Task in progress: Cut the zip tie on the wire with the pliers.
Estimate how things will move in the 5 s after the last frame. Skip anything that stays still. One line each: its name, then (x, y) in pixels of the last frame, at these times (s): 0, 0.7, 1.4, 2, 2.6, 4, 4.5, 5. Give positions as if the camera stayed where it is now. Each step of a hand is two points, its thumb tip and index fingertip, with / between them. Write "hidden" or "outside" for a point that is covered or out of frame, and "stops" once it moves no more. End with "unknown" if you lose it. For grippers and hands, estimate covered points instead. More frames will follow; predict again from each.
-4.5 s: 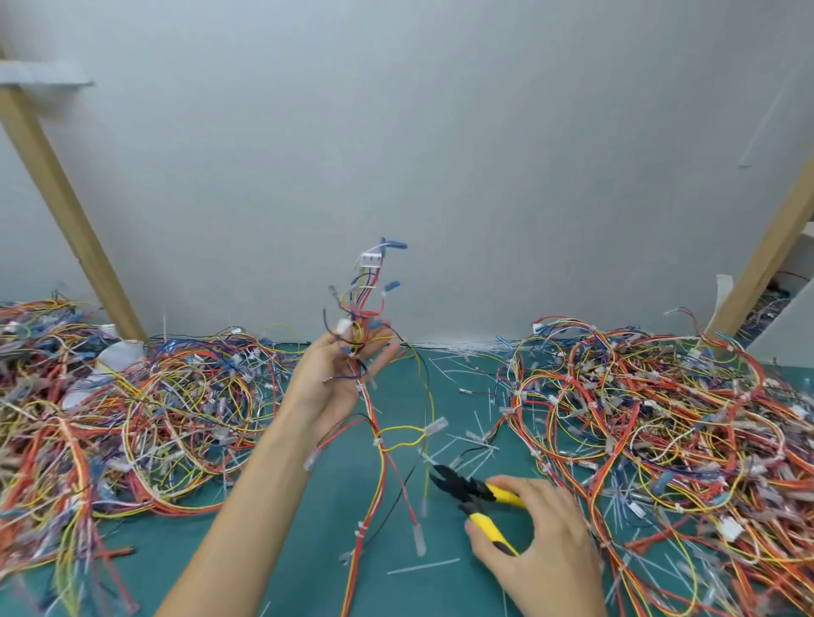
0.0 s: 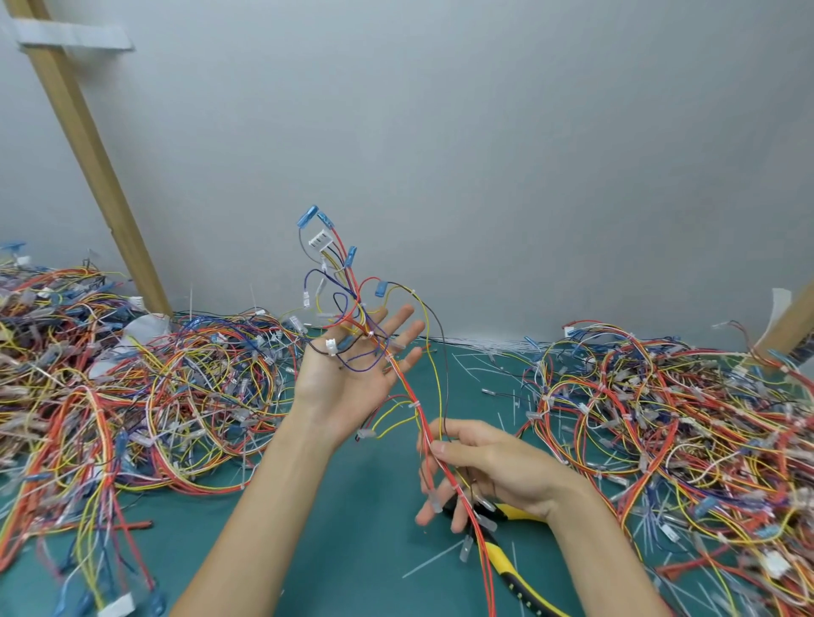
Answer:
multicolored wire harness: (412, 401) (415, 416) (425, 422) (420, 429) (414, 433) (413, 449) (450, 414) (475, 400)
left hand: (361, 319)/(397, 314) (386, 334)/(412, 347) (410, 353)/(437, 370) (409, 344)/(431, 342) (409, 351)/(418, 354) (417, 363)/(419, 369) (403, 348)/(423, 351) (449, 460)/(474, 457)
right hand: (423, 447)/(419, 457) (420, 443)/(397, 418) (414, 444)/(400, 427) (406, 460)/(398, 446) (403, 465)/(388, 451) (408, 480)/(392, 472) (442, 422)/(435, 369) (471, 384)/(477, 338)

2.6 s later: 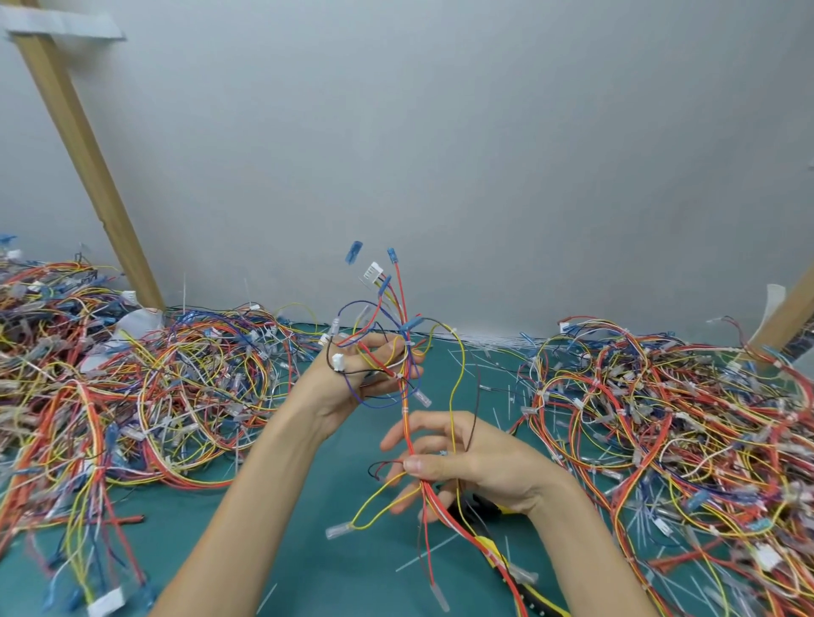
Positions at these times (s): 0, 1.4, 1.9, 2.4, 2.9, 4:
multicolored wire harness: (407, 426) (407, 442) (444, 408) (469, 394) (472, 402) (478, 406)
left hand: (402, 345)/(412, 348) (411, 357)/(413, 363) (397, 342)/(417, 345) (442, 454)/(468, 451) (436, 487)/(471, 490) (426, 418)/(452, 409)
right hand: (395, 458)/(381, 444) (401, 474)/(385, 465) (435, 416)/(429, 364) (465, 378)/(471, 332) (470, 381)/(475, 336) (468, 391)/(461, 350)

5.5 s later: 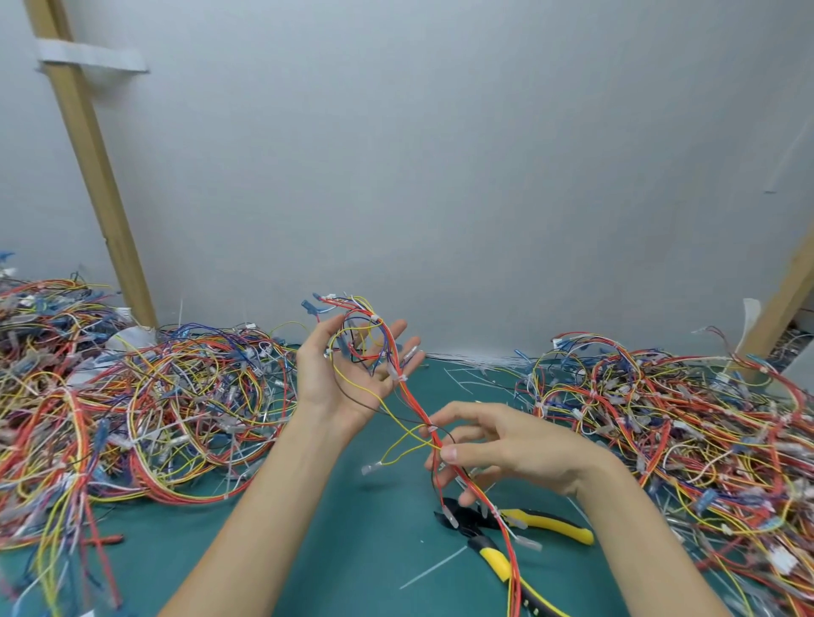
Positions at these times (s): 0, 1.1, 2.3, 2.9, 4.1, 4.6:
multicolored wire harness: (417, 407) (449, 418) (450, 413) (436, 436) (490, 374) (577, 316)
left hand: (356, 313)/(389, 319) (393, 312)/(418, 326) (397, 316)/(422, 331) (420, 331)/(429, 328) (409, 317)/(405, 310) (445, 336)/(442, 310)
right hand: (437, 451)/(422, 436) (425, 467)/(423, 451) (448, 428)/(434, 429) (432, 476)/(452, 472) (485, 379)/(480, 369) (573, 322)/(558, 315)

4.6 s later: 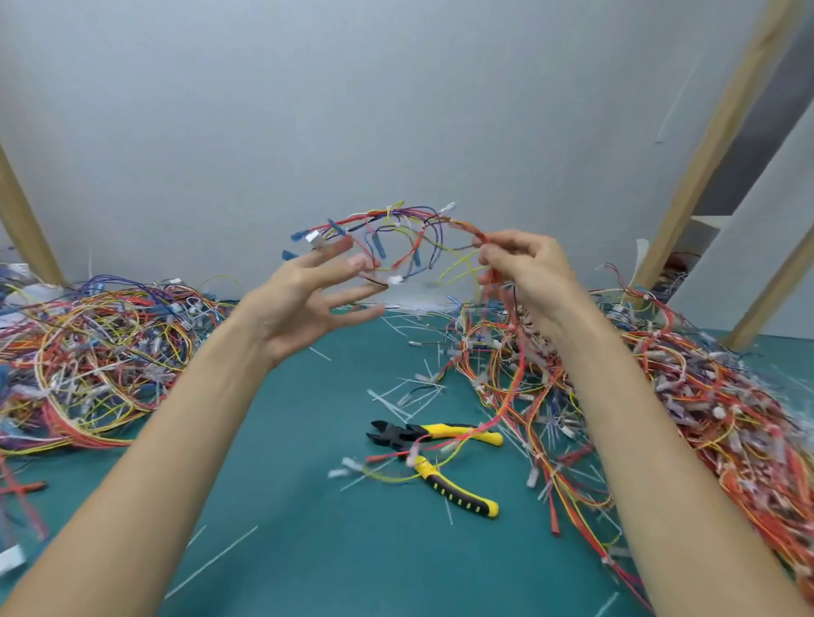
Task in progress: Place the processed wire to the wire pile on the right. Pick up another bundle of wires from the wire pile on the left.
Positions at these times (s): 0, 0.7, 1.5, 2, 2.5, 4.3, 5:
multicolored wire harness: (487, 248) (567, 353) hidden hidden hidden hidden hidden
multicolored wire harness: hidden hidden hidden hidden hidden (103, 378) (287, 169)
left hand: (364, 265)/(364, 246) (370, 344)/(377, 332) (329, 408)/(341, 393) (318, 422)/(333, 411) (317, 423)/(332, 415) unknown
right hand: (484, 254)/(472, 248) (594, 361)/(571, 339) (369, 432)/(369, 397) (373, 428)/(370, 414) (356, 449)/(363, 452) (70, 418)/(83, 404) (329, 156)/(305, 173)

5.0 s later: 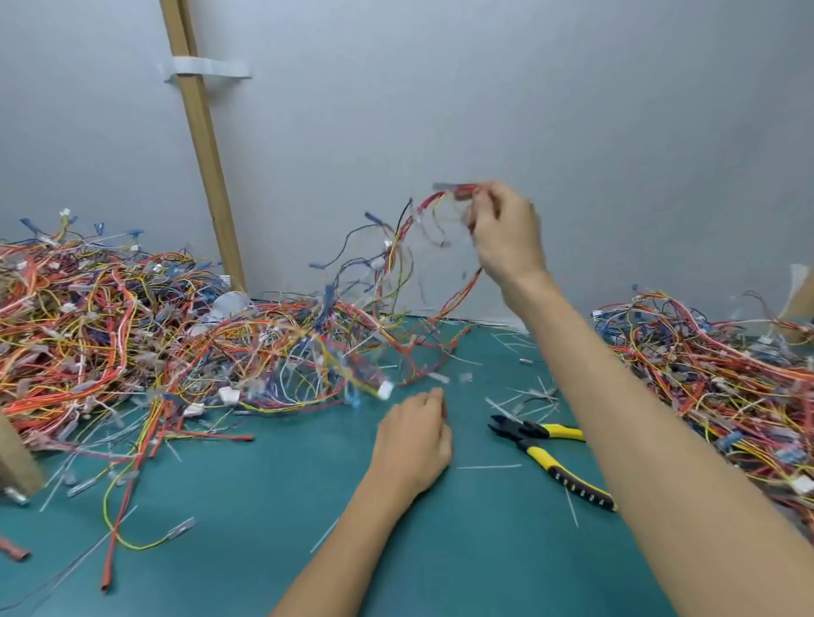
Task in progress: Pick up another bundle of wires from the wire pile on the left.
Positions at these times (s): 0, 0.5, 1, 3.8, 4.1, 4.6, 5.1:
multicolored wire harness: (445, 204) (490, 228) (584, 204) (515, 387) (466, 376) (497, 335) (499, 320)
left hand: (440, 415)/(440, 406) (436, 403)/(438, 393) (514, 416)/(513, 405) (283, 291)/(264, 275) (341, 243)/(363, 196) (385, 339)/(403, 297) (403, 326)/(419, 290)
right hand: (482, 192)/(459, 207) (523, 235)/(504, 245) (625, 206)/(597, 209) (591, 331)/(595, 320) (457, 379)/(456, 334) (507, 344)/(515, 306) (519, 334)/(526, 293)

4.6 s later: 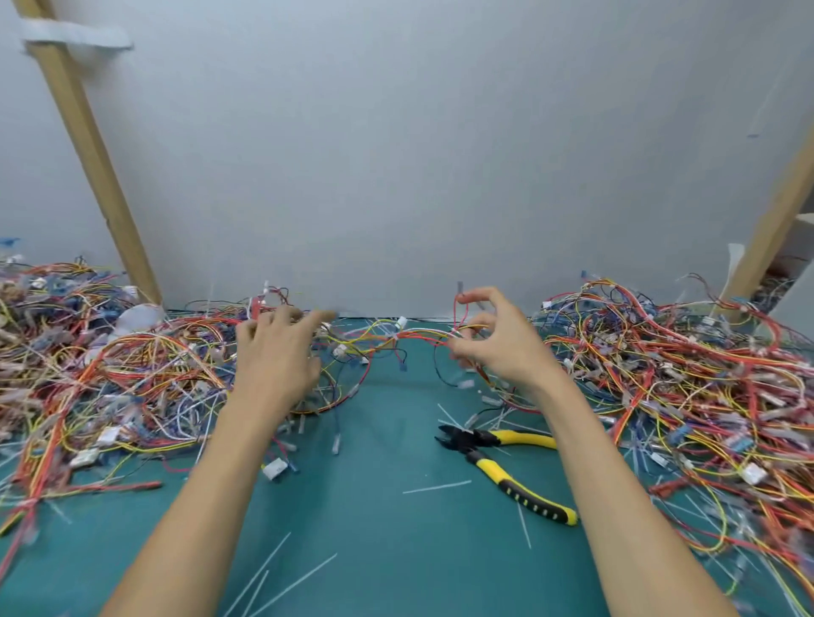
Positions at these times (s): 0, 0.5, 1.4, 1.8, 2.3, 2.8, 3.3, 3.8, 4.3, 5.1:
multicolored wire harness: (439, 336) (438, 321) (445, 341) (467, 314) (450, 399) (423, 468) (438, 428) (457, 348) (455, 345) (445, 360)
left hand: (313, 350)/(333, 300) (330, 335)/(346, 292) (332, 355)/(340, 306) (325, 362)/(308, 310) (394, 383)/(390, 370) (400, 290)/(405, 321) (373, 355)/(368, 359) (381, 335)/(373, 344) (408, 334)/(393, 336) (386, 363)/(385, 349)
right hand: (449, 346)/(456, 304) (460, 335)/(466, 289) (464, 349)/(464, 326) (500, 321)/(499, 300) (494, 356)/(467, 358) (377, 447)/(391, 423) (415, 406)/(412, 366) (467, 326)/(461, 286) (453, 313)/(468, 286) (443, 331)/(449, 316)

